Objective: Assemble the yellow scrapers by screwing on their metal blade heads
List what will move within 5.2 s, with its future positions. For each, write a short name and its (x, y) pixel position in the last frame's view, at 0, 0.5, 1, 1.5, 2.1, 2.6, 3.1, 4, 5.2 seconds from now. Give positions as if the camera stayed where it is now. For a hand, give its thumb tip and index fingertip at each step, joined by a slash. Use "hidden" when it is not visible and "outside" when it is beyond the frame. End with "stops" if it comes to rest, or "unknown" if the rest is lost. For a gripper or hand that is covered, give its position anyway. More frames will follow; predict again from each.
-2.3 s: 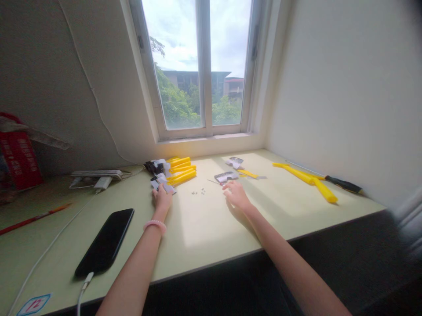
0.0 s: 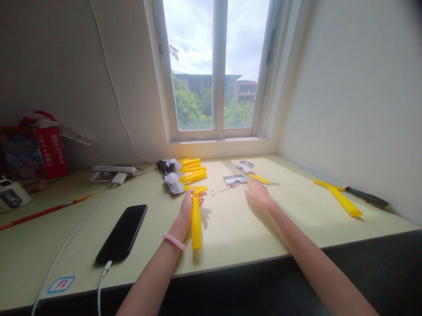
yellow scraper handle: (196, 219) (197, 224) (198, 224) (199, 226) (200, 227) (199, 227) (199, 226) (197, 229) (198, 233)
metal scraper blade: hidden (262, 185) (246, 180) (225, 173) (216, 189) (212, 189) (211, 191) (206, 193) (212, 194)
left hand: (196, 189)/(201, 188) (200, 191)/(206, 191) (201, 193)/(205, 192) (206, 196)/(209, 195) (208, 196)/(211, 197) (208, 196)/(209, 196) (207, 196)/(208, 196) (206, 192)/(205, 194) (213, 203)/(215, 201)

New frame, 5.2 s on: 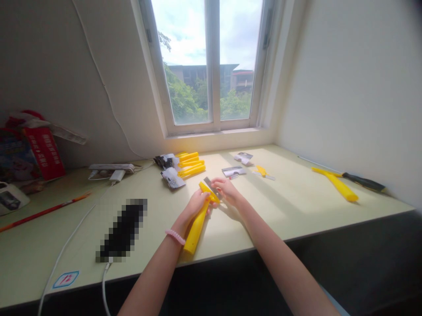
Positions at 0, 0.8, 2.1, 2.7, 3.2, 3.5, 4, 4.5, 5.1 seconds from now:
yellow scraper handle: (198, 224) (197, 226) (201, 222) (205, 223) (206, 223) (206, 223) stops
metal scraper blade: (211, 186) (207, 187) (200, 186) (200, 187) (203, 186) (203, 187) stops
yellow clamp plate: (261, 170) (261, 170) (261, 170) (261, 170) (261, 170) (261, 170) (259, 171) (261, 170) (216, 175)
left hand: (212, 194)/(214, 192) (212, 190)/(212, 192) (191, 183)/(193, 185) (191, 187)/(194, 189) (191, 187)/(194, 189) (192, 187)/(194, 190) (193, 188)/(196, 191) stops
right hand: (210, 187)/(210, 186) (208, 190)/(208, 188) (209, 189)/(211, 191) (209, 187)/(213, 191) (269, 174)/(267, 169) (264, 176)/(261, 175) (264, 175)/(264, 174) (264, 168)/(266, 166) (218, 175)/(217, 171)

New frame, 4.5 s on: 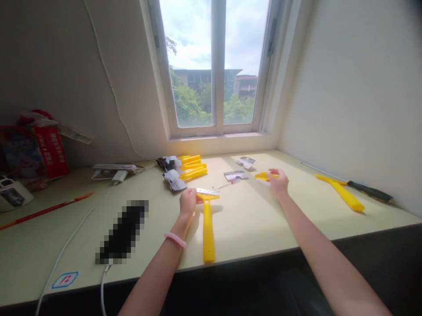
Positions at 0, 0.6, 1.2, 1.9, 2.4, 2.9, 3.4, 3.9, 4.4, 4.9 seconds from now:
yellow scraper handle: (208, 229) (208, 230) (208, 231) (207, 230) (207, 231) (207, 231) (208, 231) (203, 226) (198, 219) (197, 220)
metal scraper blade: (206, 191) (207, 193) (206, 192) (205, 192) (204, 192) (205, 191) (206, 191) (210, 187) (200, 185) (200, 187)
yellow clamp plate: (264, 176) (220, 180) (213, 183) (210, 186) (207, 189) (203, 194) (205, 194) (209, 191) (200, 188) (199, 189)
left hand: (196, 192)/(199, 194) (196, 191)/(199, 195) (197, 191)/(200, 194) (197, 191)/(199, 194) (196, 191)/(199, 194) (195, 189)/(199, 192) (195, 185)/(199, 190) (215, 191)/(216, 193) (200, 188)/(203, 191) (200, 192)/(202, 191)
right hand: (266, 173)/(269, 171) (221, 179)/(220, 175) (211, 181)/(212, 183) (212, 189)/(212, 190) (209, 191)/(209, 192) (206, 194)/(212, 195) (207, 195)/(213, 194) (210, 192)/(215, 191) (224, 185)/(220, 186) (217, 189)/(214, 191)

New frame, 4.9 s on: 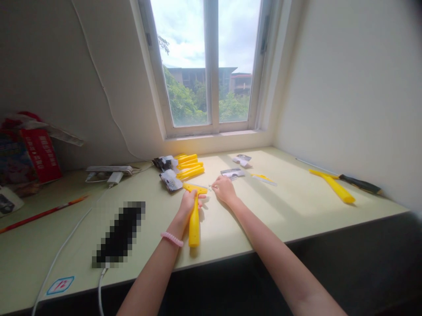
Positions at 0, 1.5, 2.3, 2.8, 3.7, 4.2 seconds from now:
yellow scraper handle: (194, 219) (194, 223) (194, 218) (194, 219) (195, 228) (195, 229)
yellow clamp plate: (195, 188) (201, 191) (193, 189) (194, 190) (210, 196) (211, 198)
left hand: (197, 190)/(199, 190) (206, 192)/(207, 196) (196, 189)/(197, 189) (197, 190)/(198, 190) (214, 197)/(216, 198) (215, 198)/(217, 197)
right hand: (214, 187)/(211, 189) (210, 195)/(208, 194) (212, 189)/(211, 191) (212, 189)/(210, 191) (206, 193)/(206, 192) (206, 194)/(209, 191)

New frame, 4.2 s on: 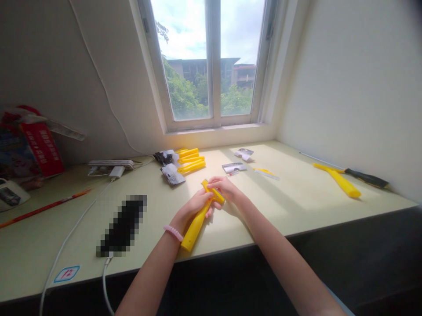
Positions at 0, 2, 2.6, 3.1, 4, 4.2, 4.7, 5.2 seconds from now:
yellow scraper handle: (197, 222) (210, 192) (200, 181) (193, 197) (193, 203) stops
metal scraper blade: hidden (210, 183) (203, 175) (193, 164) (204, 173) stops
left hand: (216, 192)/(219, 191) (206, 202)/(217, 187) (196, 194)/(205, 182) (197, 176)/(190, 169) (203, 186)/(200, 177) stops
right hand: (208, 188)/(211, 185) (212, 188)/(212, 190) (217, 173)/(214, 179) (208, 182)/(206, 181) (212, 178)/(213, 179) stops

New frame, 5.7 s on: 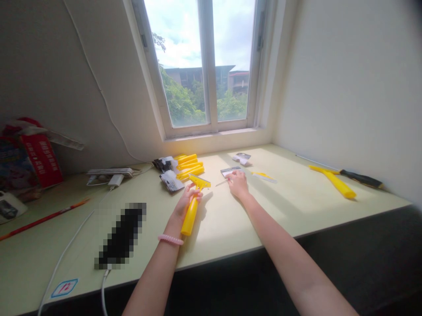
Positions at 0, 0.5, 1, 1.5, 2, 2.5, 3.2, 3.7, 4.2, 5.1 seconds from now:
right hand: (230, 180)/(226, 177) (235, 177)/(232, 179) (225, 172)/(226, 174) (219, 178)/(220, 179) (221, 175)/(221, 179) (225, 174)/(225, 172) (227, 175)/(225, 177) stops

